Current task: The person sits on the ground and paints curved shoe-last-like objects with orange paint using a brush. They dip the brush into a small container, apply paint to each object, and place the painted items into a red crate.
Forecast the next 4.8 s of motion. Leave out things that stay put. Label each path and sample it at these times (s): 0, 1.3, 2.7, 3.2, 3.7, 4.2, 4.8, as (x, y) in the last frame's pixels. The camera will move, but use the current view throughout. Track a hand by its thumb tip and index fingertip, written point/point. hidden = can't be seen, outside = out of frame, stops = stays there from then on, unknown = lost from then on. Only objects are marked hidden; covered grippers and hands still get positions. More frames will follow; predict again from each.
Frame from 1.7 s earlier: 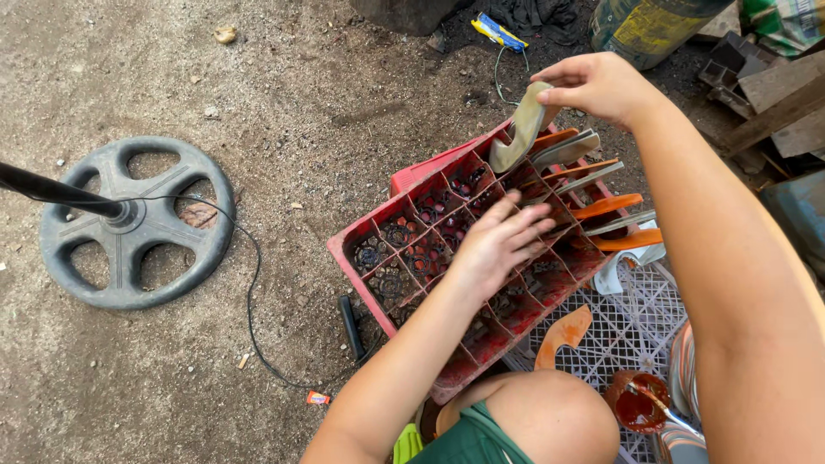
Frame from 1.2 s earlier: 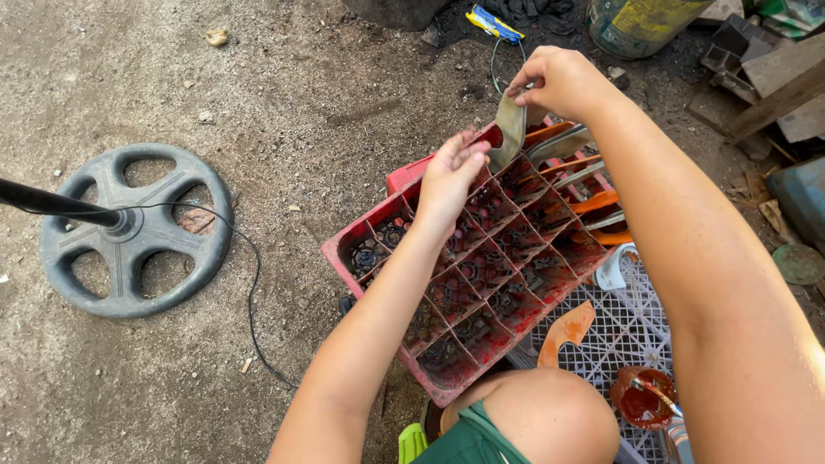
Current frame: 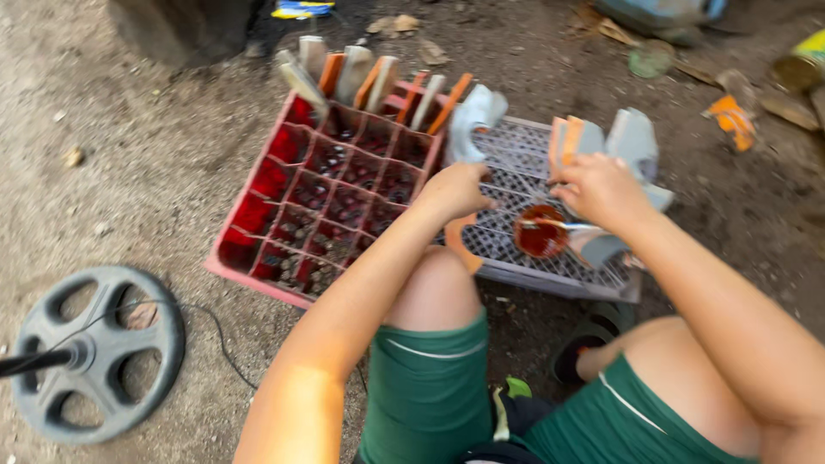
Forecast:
orange curved piece: (456, 240) (488, 198) (533, 159) (534, 155) (530, 160) (569, 184) (562, 174)
blue and white toothbrush: (562, 224) (544, 228) (592, 257) (578, 251) (610, 215) (588, 208) (581, 206)
left hand: (493, 208)/(488, 178) (492, 232)/(482, 223) (512, 165)/(522, 174) (510, 165)/(521, 170) (507, 161)/(519, 176) (548, 187)/(548, 200) (540, 177)/(543, 190)
right hand: (554, 198)/(555, 186) (559, 237)/(562, 229) (612, 273)/(609, 263) (601, 265)/(594, 259) (632, 234)/(616, 236) (595, 220)/(598, 218) (596, 228)/(598, 223)

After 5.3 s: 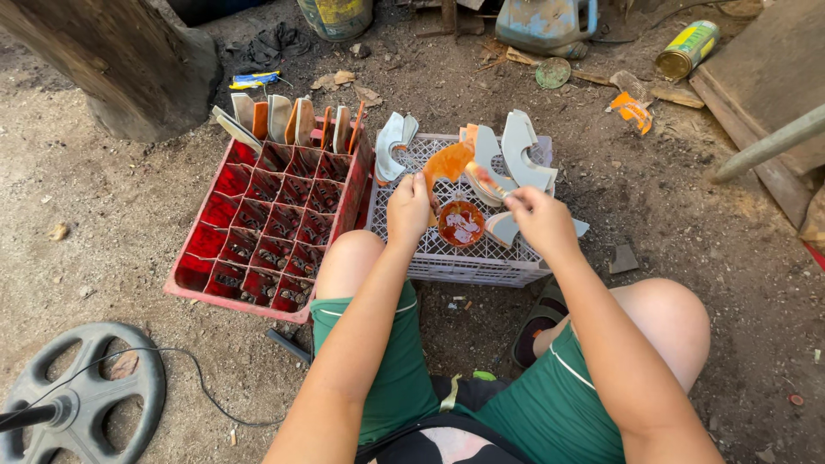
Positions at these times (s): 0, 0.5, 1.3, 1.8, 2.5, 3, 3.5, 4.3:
orange curved piece: (440, 165) (443, 163) (441, 165) (447, 147) (449, 155) (456, 166) (452, 170) (462, 182)
blue and white toothbrush: (495, 188) (486, 173) (477, 182) (510, 150) (474, 224) (476, 203) (483, 190) (492, 184)
left hand: (419, 173)/(428, 188) (419, 173)/(432, 188) (414, 176)/(432, 189) (432, 187)/(440, 173) (440, 204)/(430, 169) (421, 207)/(433, 188) (420, 211)/(432, 183) (421, 218)/(441, 191)
right hand: (506, 205)/(508, 204) (494, 194)/(498, 192) (491, 199)/(496, 197) (519, 174)/(514, 178) (481, 229)/(484, 226) (496, 204)/(501, 199) (496, 205)/(501, 202) (494, 195)/(498, 194)

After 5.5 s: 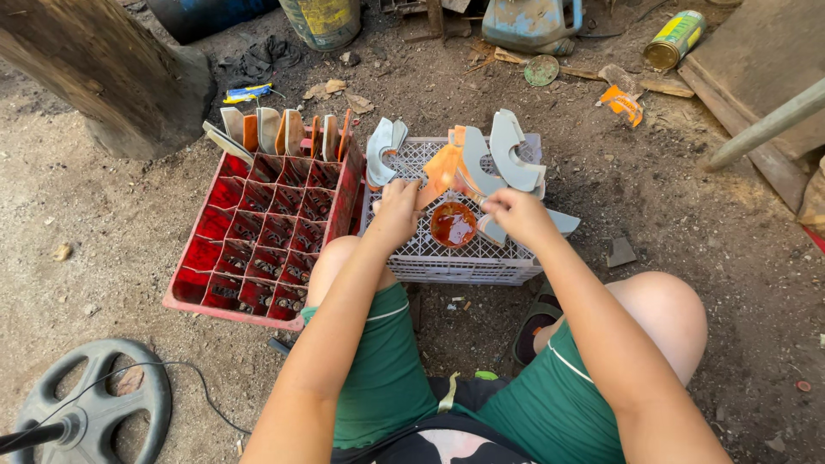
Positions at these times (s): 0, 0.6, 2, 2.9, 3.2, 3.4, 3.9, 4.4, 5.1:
orange curved piece: (440, 174) (438, 169) (449, 164) (411, 162) (433, 163) (430, 160) (422, 141) (445, 145) (464, 214)
blue and white toothbrush: (470, 193) (457, 212) (476, 191) (474, 183) (469, 180) (456, 183) (485, 157) (505, 146) (553, 177)
left hand: (419, 215)/(420, 177) (416, 206)/(392, 155) (419, 205)/(405, 153) (386, 168)/(389, 173) (407, 171)/(413, 174) (402, 168)/(409, 172) (402, 168)/(399, 156) (412, 161)/(387, 153) (439, 194)/(466, 222)
right hand: (485, 207)/(488, 205) (470, 211)/(473, 206) (493, 190)/(496, 185) (488, 197)/(492, 194) (478, 188)/(483, 185) (474, 188)/(480, 184) (484, 179)/(468, 196) (488, 171)/(490, 172) (509, 203)/(511, 194)

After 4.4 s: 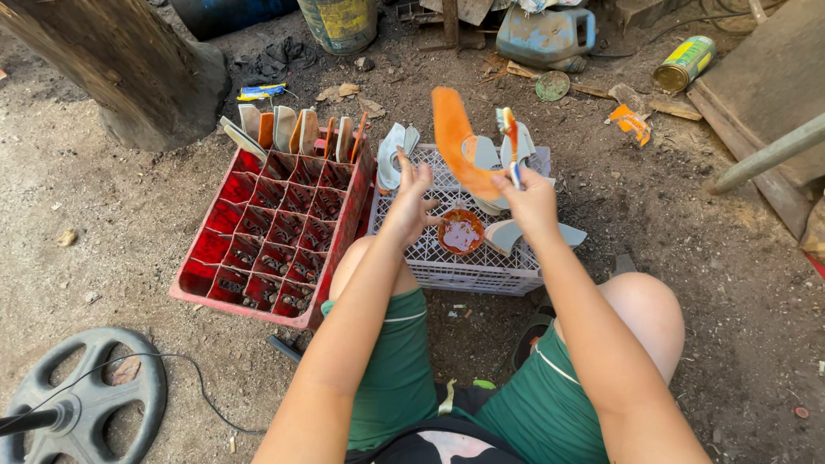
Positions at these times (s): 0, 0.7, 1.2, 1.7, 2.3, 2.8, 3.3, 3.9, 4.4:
orange curved piece: (454, 150) (471, 217) (488, 206) (484, 222) (442, 199) (456, 202) (457, 200) (450, 197) (458, 202)
blue and white toothbrush: (513, 152) (560, 184) (542, 152) (502, 170) (480, 228) (498, 199) (489, 207) (478, 216) (497, 194)
left hand: (422, 164)/(397, 155) (447, 197)/(472, 226) (455, 221)/(464, 190) (459, 250)/(463, 223) (422, 234)/(419, 214) (433, 232)/(433, 217) stops
right hand: (496, 176)/(498, 177) (517, 208)/(519, 199) (523, 174)/(524, 175) (492, 191)/(493, 200) (484, 237)/(490, 231) (492, 217)/(497, 209) (495, 222)/(499, 214) (485, 225)/(487, 214) (501, 209)/(504, 202)

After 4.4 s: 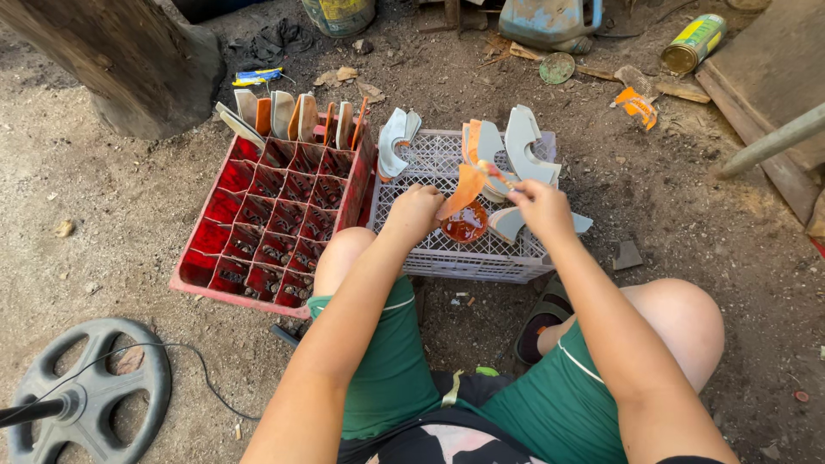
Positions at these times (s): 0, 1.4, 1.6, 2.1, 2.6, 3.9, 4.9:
orange curved piece: (464, 189) (468, 181) (457, 181) (441, 184) (439, 199) (458, 206) (447, 205)
blue and white toothbrush: (504, 182) (480, 211) (525, 174) (479, 190) (480, 207) (506, 176) (488, 185)
left hand: (435, 216)/(437, 206) (444, 220)/(445, 202) (440, 217)/(436, 202) (451, 197)/(447, 191) (427, 201)/(451, 197) (442, 205)/(468, 206) (434, 206)/(460, 203)
right hand: (508, 197)/(511, 190) (499, 213)/(500, 204) (515, 193)/(522, 183) (497, 197)/(499, 188) (487, 212)/(490, 205) (502, 196)/(505, 187) (504, 198)/(502, 186)

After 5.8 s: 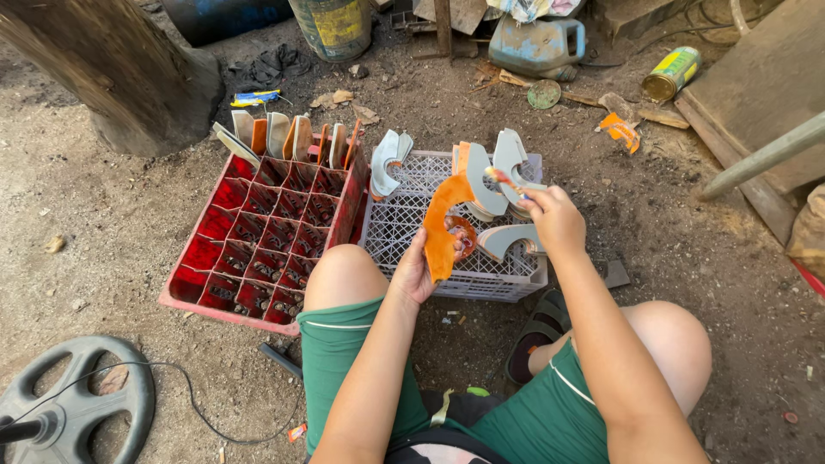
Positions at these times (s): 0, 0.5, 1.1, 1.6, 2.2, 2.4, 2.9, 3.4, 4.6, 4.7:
orange curved piece: (437, 224) (431, 223) (440, 229) (414, 218) (411, 214) (395, 210) (319, 180) (276, 161) (218, 151) (219, 154)
blue and white toothbrush: (514, 187) (481, 203) (484, 196) (487, 200) (467, 232) (461, 238) (443, 250) stops
left hand: (422, 227)/(445, 222) (416, 225)/(443, 222) (424, 226)/(450, 227) (399, 224)/(431, 213) (398, 227)/(425, 212) (382, 216)/(404, 201) (307, 183)/(325, 171) (268, 163)/(278, 156) (264, 198)/(275, 194) (247, 209)/(250, 205)
right hand: (516, 206)/(519, 195) (498, 212)/(496, 195) (492, 212)/(489, 199) (486, 213)/(498, 203) (473, 230)/(484, 210) (465, 238)/(475, 228) (459, 247)/(469, 229) (452, 229)/(459, 213) (207, 129)/(197, 117) (207, 137)/(192, 123)

